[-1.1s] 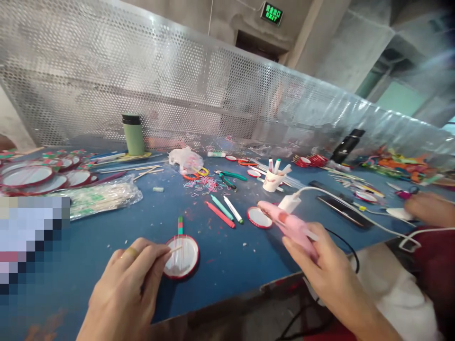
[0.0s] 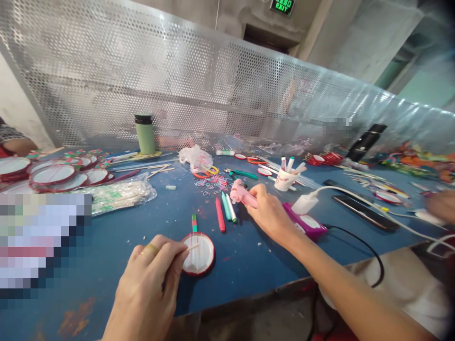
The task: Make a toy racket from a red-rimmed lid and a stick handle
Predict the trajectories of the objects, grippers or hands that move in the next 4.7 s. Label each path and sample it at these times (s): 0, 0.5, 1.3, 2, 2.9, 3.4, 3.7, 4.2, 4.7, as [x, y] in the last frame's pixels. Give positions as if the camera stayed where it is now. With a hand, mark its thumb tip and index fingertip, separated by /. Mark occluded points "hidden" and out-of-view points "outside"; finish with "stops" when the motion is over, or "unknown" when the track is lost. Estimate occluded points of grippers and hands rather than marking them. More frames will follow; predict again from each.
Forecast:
pink hot glue gun: [244, 196] [263, 210] [266, 214] stops
red-rimmed toy racket with striped handle: [197, 253] [197, 253] [197, 253] [197, 250] [206, 248] [204, 250] stops
small thin wooden stick: [192, 247] [192, 246] [177, 232] [173, 210] [186, 199] [190, 201] [192, 204] stops
left hand: [183, 253]/[188, 254] [182, 250]/[189, 254] [168, 232]/[171, 239] [161, 208]/[168, 216] [178, 200]/[180, 209] [187, 201]/[185, 211] stops
right hand: [248, 204]/[250, 197] [266, 218]/[273, 213] [209, 206]/[214, 219] [199, 214]/[206, 222] [198, 258]/[209, 221] [195, 258]/[209, 223] [192, 261]/[206, 222] [192, 260]/[205, 223] [191, 261]/[204, 226]

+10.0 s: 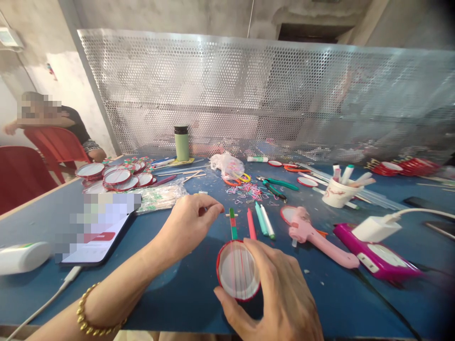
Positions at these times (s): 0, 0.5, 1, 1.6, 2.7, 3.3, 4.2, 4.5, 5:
left hand: [222, 207]/[225, 218] [229, 217]/[228, 224] [227, 216]/[226, 223] [226, 217]/[226, 223] [228, 216]/[229, 222] [229, 217]/[229, 223] [228, 217]/[228, 224] [228, 218]/[228, 224] [227, 211]/[228, 218]

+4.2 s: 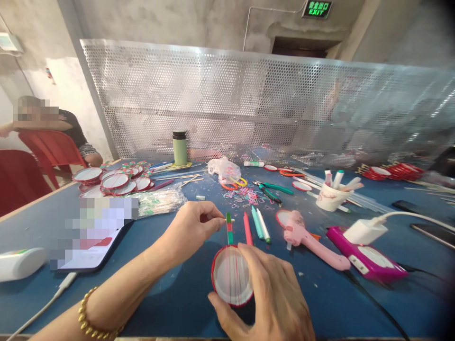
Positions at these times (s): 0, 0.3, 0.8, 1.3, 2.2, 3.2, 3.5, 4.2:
red-rimmed toy racket with striped handle: [232, 276] [232, 275] [233, 275] [233, 276] [233, 276] [232, 275] [231, 275] [241, 261]
small thin wooden stick: [227, 220] [227, 220] [227, 219] [228, 220] [229, 220] [228, 218] [227, 218] [238, 211]
left hand: [224, 221]/[224, 227] [224, 222]/[224, 228] [223, 215]/[224, 222] [226, 220]/[225, 228] [227, 219]/[226, 228] [231, 212]/[228, 231] stops
right hand: [220, 285]/[235, 250] [220, 283]/[235, 251] [221, 282]/[238, 249] [220, 284]/[238, 251] [221, 284]/[236, 251] [219, 284]/[235, 249] [218, 282]/[234, 247] [229, 268]/[246, 239]

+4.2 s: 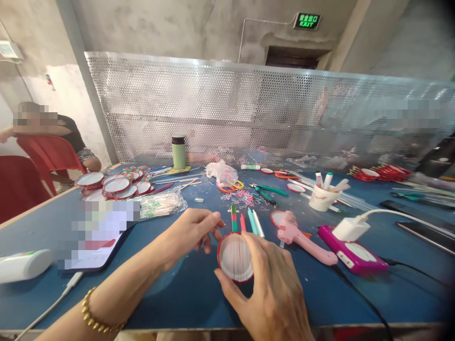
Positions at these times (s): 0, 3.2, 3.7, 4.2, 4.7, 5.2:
red-rimmed white lid: [296, 188] [296, 188] [296, 188] [284, 211] [254, 269] [253, 207]
left hand: [225, 213]/[225, 231] [191, 166]/[188, 170] [287, 189]/[290, 191] [292, 183]/[292, 183] [256, 280]/[254, 281] [246, 209]/[247, 212]

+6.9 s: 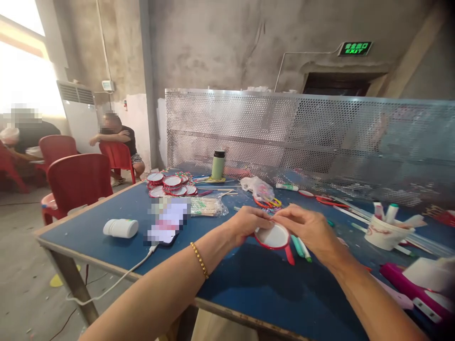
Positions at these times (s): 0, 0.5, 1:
red-rimmed white lid: [272, 235] [269, 220] [252, 218]
left hand: [275, 228]/[277, 225] [280, 211]/[278, 211] [245, 211]/[248, 200]
right hand: [272, 216]/[273, 220] [281, 217]/[282, 225] [282, 192]/[282, 196]

